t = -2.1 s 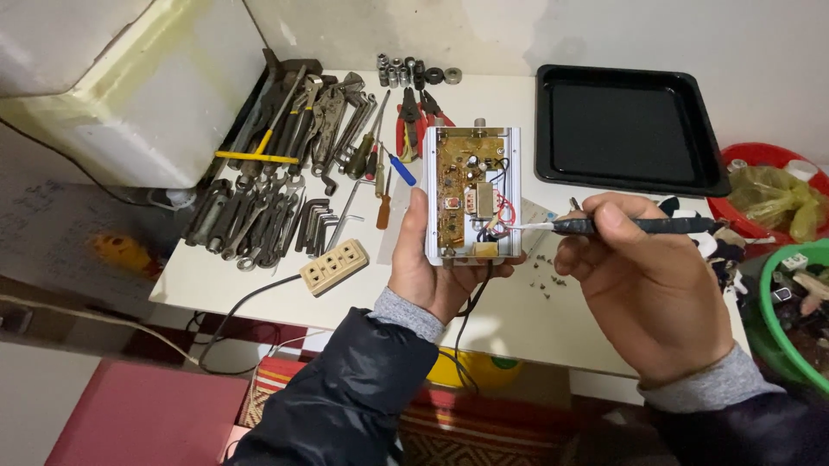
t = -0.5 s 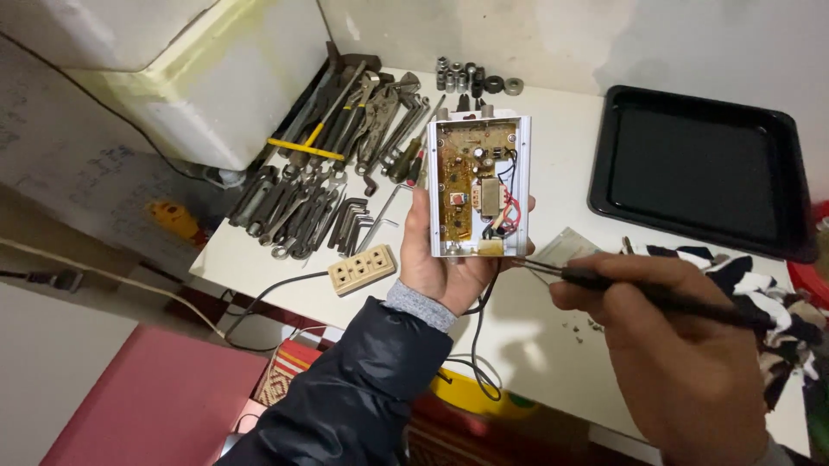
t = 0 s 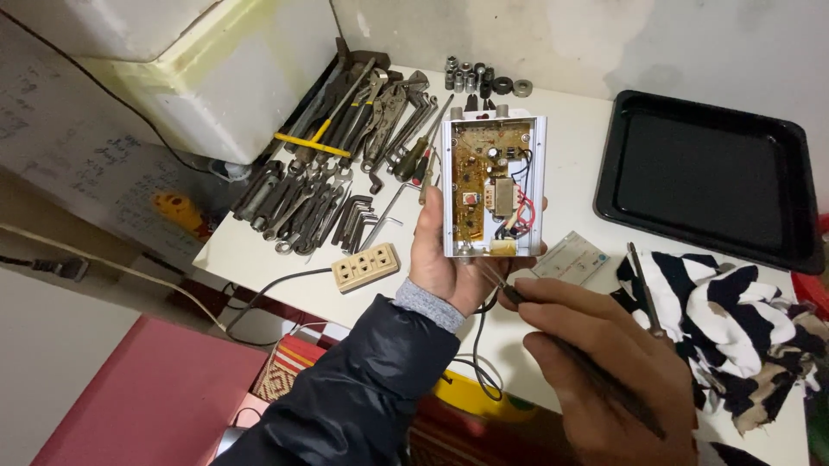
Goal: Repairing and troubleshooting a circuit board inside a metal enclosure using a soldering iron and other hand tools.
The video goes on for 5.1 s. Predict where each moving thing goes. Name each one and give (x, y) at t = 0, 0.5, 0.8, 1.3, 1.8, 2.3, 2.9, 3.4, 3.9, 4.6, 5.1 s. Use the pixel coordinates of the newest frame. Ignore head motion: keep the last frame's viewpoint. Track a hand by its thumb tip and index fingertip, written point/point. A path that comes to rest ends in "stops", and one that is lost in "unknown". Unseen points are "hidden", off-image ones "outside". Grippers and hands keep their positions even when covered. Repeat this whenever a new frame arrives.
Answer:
open metal enclosure with circuit board: (494, 186) (501, 190) (500, 193) (501, 197) (486, 184) (479, 181) (498, 187) (504, 194) (510, 197) stops
black-handled tweezers: (574, 352) (573, 344) (569, 343) (564, 350) (578, 343) (589, 342) (586, 347) (602, 339) (613, 336) stops
left hand: (427, 190)/(498, 167) (436, 194)/(504, 174) (437, 198)/(498, 175) (438, 205)/(506, 172) (436, 187)/(500, 170) (427, 189)/(502, 170) (433, 184)/(507, 166) (439, 188)/(511, 168) (442, 189)/(520, 169) (449, 192)/(523, 173) (449, 191)/(521, 169)
right hand: (535, 356)/(525, 323) (535, 348)/(529, 309) (532, 349)/(526, 313) (532, 357)/(521, 320) (538, 343)/(530, 309) (547, 343)/(541, 310) (543, 345)/(540, 309) (557, 336)/(556, 301) (568, 328)/(566, 296) stops

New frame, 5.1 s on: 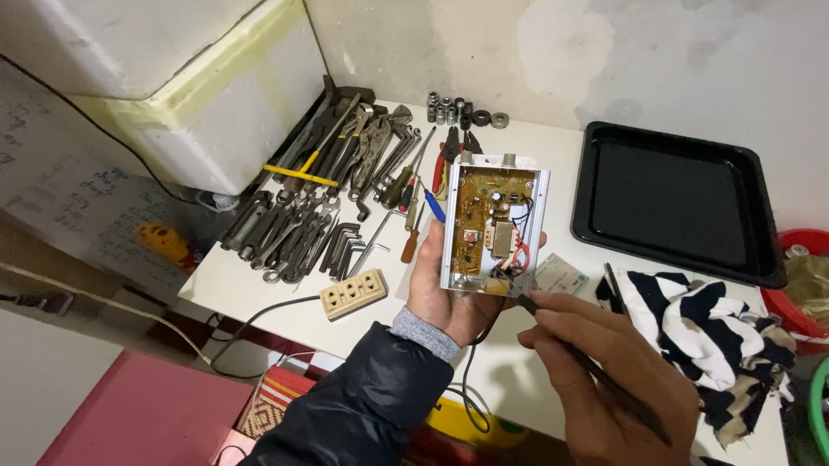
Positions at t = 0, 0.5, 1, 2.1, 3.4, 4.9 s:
open metal enclosure with circuit board: (494, 228) (491, 227) (491, 227) (494, 228) (517, 242) (524, 246)
black-handled tweezers: (584, 361) (581, 361) (580, 361) (578, 360) (619, 321) (623, 322)
left hand: (432, 223)/(498, 201) (429, 221)/(497, 200) (430, 221)/(498, 201) (433, 221)/(500, 203) (483, 260)/(522, 235) (500, 284)/(524, 236)
right hand: (544, 355)/(540, 324) (539, 355)/(538, 326) (538, 356)/(537, 326) (535, 356)/(537, 327) (580, 316)/(591, 286) (581, 320)/(587, 294)

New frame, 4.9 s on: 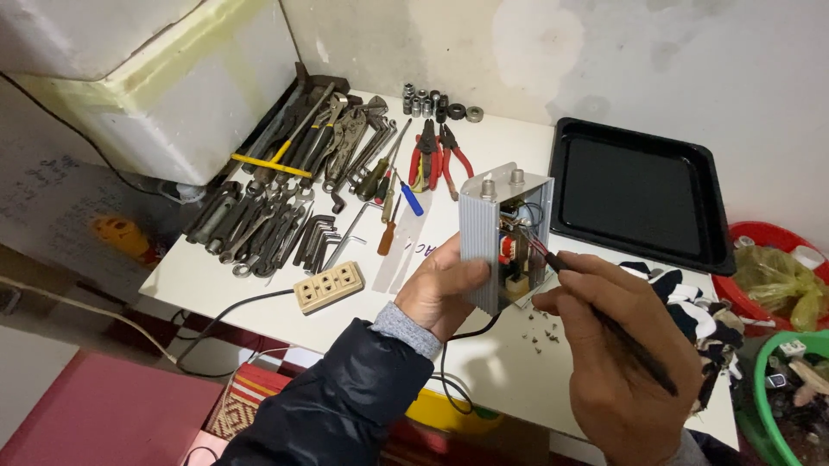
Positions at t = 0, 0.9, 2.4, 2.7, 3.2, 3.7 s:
black-handled tweezers: (601, 312) (598, 316) (569, 331) (568, 332) (575, 323) (563, 323)
left hand: (481, 276)/(504, 228) (472, 261)/(499, 227) (441, 230)/(493, 215) stops
right hand: (561, 311)/(568, 284) (557, 311)/(566, 284) (525, 329)/(533, 298) (525, 328)/(536, 299) (535, 324)/(550, 293) (526, 327)/(538, 298)

